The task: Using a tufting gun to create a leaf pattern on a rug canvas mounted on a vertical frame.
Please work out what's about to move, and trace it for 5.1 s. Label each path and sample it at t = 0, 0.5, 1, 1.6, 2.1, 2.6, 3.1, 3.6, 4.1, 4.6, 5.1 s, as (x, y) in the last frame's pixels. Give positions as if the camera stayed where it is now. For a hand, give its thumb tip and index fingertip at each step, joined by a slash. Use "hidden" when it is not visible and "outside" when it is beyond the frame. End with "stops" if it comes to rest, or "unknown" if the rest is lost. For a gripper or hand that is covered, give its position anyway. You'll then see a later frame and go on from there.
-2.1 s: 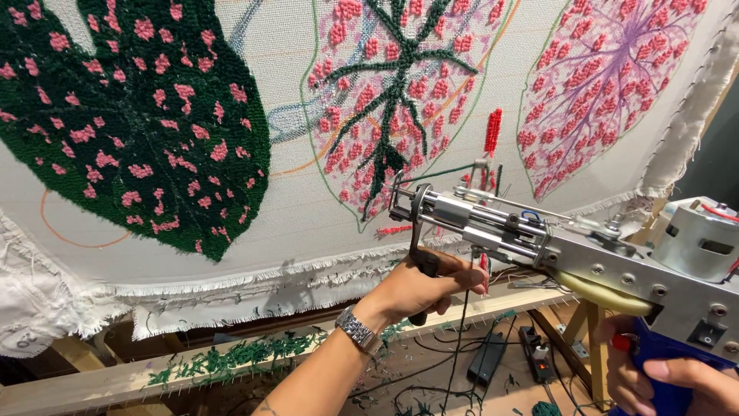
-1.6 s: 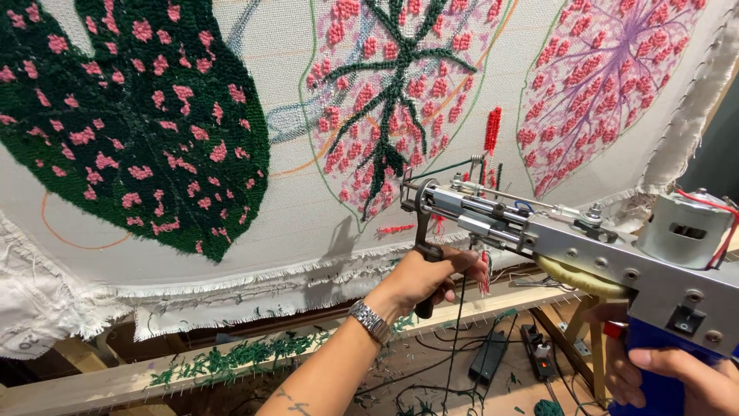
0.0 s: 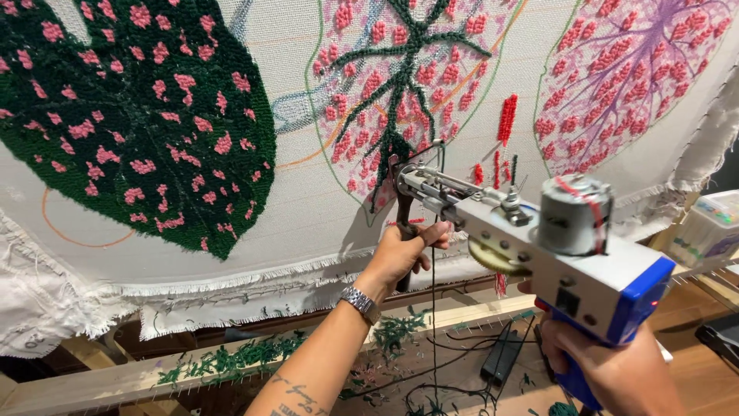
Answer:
silver and blue tufting gun: (533, 252) (522, 250) (509, 248) (607, 259) (627, 259) (612, 260) (602, 261) (609, 265) (595, 254) (577, 251) (532, 244)
left hand: (443, 226)/(445, 242) (426, 234)/(411, 245) (422, 225)/(412, 232) (482, 250)/(495, 240) (493, 261)/(502, 263) (487, 258)/(496, 258) (476, 273)/(484, 276) (482, 277)/(491, 278) (475, 266)/(484, 269) (472, 263)/(474, 271) (440, 239)/(439, 244)
right hand: (550, 332)/(547, 301) (527, 324)/(524, 302) (516, 321)/(509, 299) (655, 367)/(622, 316) (677, 374)/(634, 318) (663, 370)/(630, 326) (657, 369)/(617, 320) (665, 377)/(622, 327) (648, 368)/(623, 335) (629, 359)/(599, 319) (551, 338)/(547, 299)

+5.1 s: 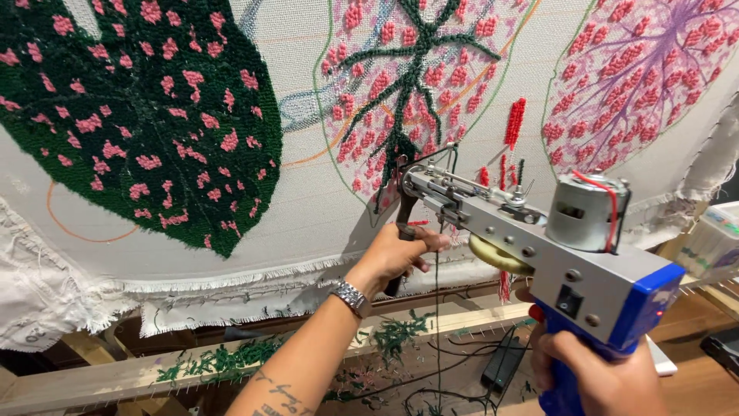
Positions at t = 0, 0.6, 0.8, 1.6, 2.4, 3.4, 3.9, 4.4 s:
silver and blue tufting gun: (535, 247) (520, 253) (520, 251) (581, 247) (645, 254) (570, 245) (526, 244) (529, 246)
left hand: (442, 240)/(441, 245) (411, 222)/(390, 229) (412, 219)/(393, 231) (454, 233)/(463, 220) (498, 260)/(513, 258) (461, 274)/(459, 278) (424, 230)/(424, 230) (416, 220)/(395, 233)
right hand: (552, 341)/(548, 303) (521, 336)/(519, 286) (517, 332)/(517, 285) (622, 360)/(605, 314) (698, 383)/(647, 330) (617, 357)/(581, 312) (536, 331)/(529, 298) (525, 325)/(513, 291)

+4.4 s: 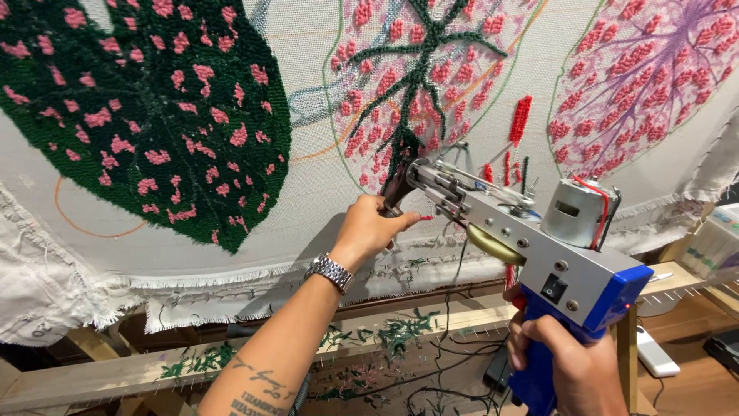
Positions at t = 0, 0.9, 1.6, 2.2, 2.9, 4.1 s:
silver and blue tufting gun: (530, 245) (599, 244) (677, 237) (701, 231) (691, 235) (633, 270)
left hand: (417, 220)/(397, 232) (475, 242)/(486, 230) (473, 212)/(466, 218) (412, 173)/(409, 170) (401, 197)/(395, 185) (478, 279)/(467, 252)
right hand: (526, 324)/(514, 290) (652, 364)/(614, 316) (723, 373)/(664, 321) (737, 365)/(708, 384) (732, 374)/(676, 336) outside/(727, 277)

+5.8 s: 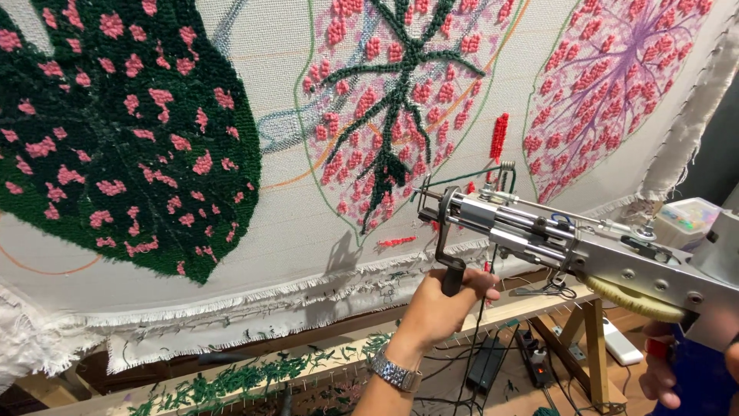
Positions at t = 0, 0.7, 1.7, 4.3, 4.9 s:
silver and blue tufting gun: (626, 268) (601, 264) (553, 250) (632, 269) (623, 263)
left hand: (477, 283)/(490, 283) (454, 255)/(458, 256) (428, 245)/(432, 242) (470, 264)/(472, 258) (457, 281)/(465, 281)

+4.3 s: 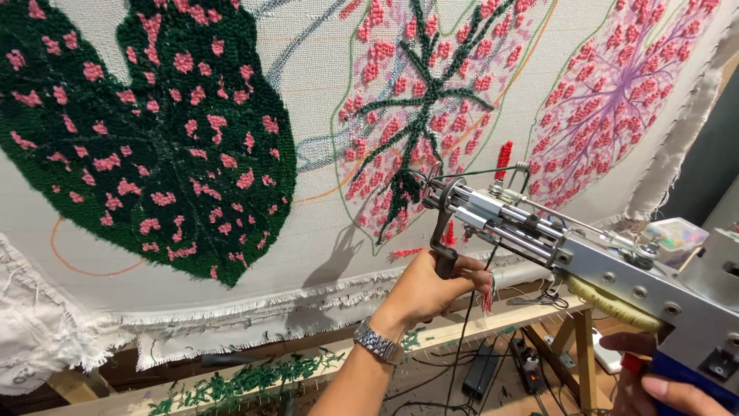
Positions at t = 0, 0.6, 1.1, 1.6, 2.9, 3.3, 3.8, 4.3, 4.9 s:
silver and blue tufting gun: (624, 284) (616, 280) (622, 292) (626, 289) (571, 251) (556, 243) (506, 246) (509, 251) (568, 265)
left hand: (482, 278)/(483, 272) (469, 293)/(476, 294) (479, 301)/(481, 300) (483, 300)/(484, 304) (456, 254)/(460, 272) (445, 248)/(450, 261) (414, 233)/(399, 213) (409, 224)/(391, 185) (459, 253)/(472, 253)
right hand: (675, 383)/(641, 351) (690, 374)/(644, 343) unknown

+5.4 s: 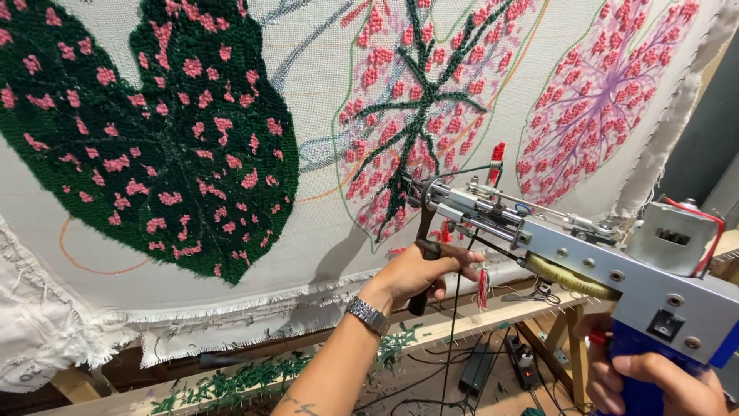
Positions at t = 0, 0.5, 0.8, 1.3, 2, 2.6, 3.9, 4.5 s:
silver and blue tufting gun: (584, 261) (571, 260) (566, 258) (545, 255) (497, 245) (499, 239) (566, 257) (547, 255)
left hand: (465, 258)/(479, 260) (455, 257)/(469, 260) (451, 262)/(464, 268) (444, 270)/(451, 278) (411, 236)/(413, 241) (408, 224)/(397, 227) (455, 276)/(461, 280) (445, 281)/(451, 286)
right hand: (622, 365)/(597, 335) (609, 359)/(592, 328) (605, 361)/(574, 324) (588, 352)/(558, 319) (507, 315)/(500, 303) (498, 309)/(489, 300) (613, 359)/(579, 322) (593, 351)/(554, 320)

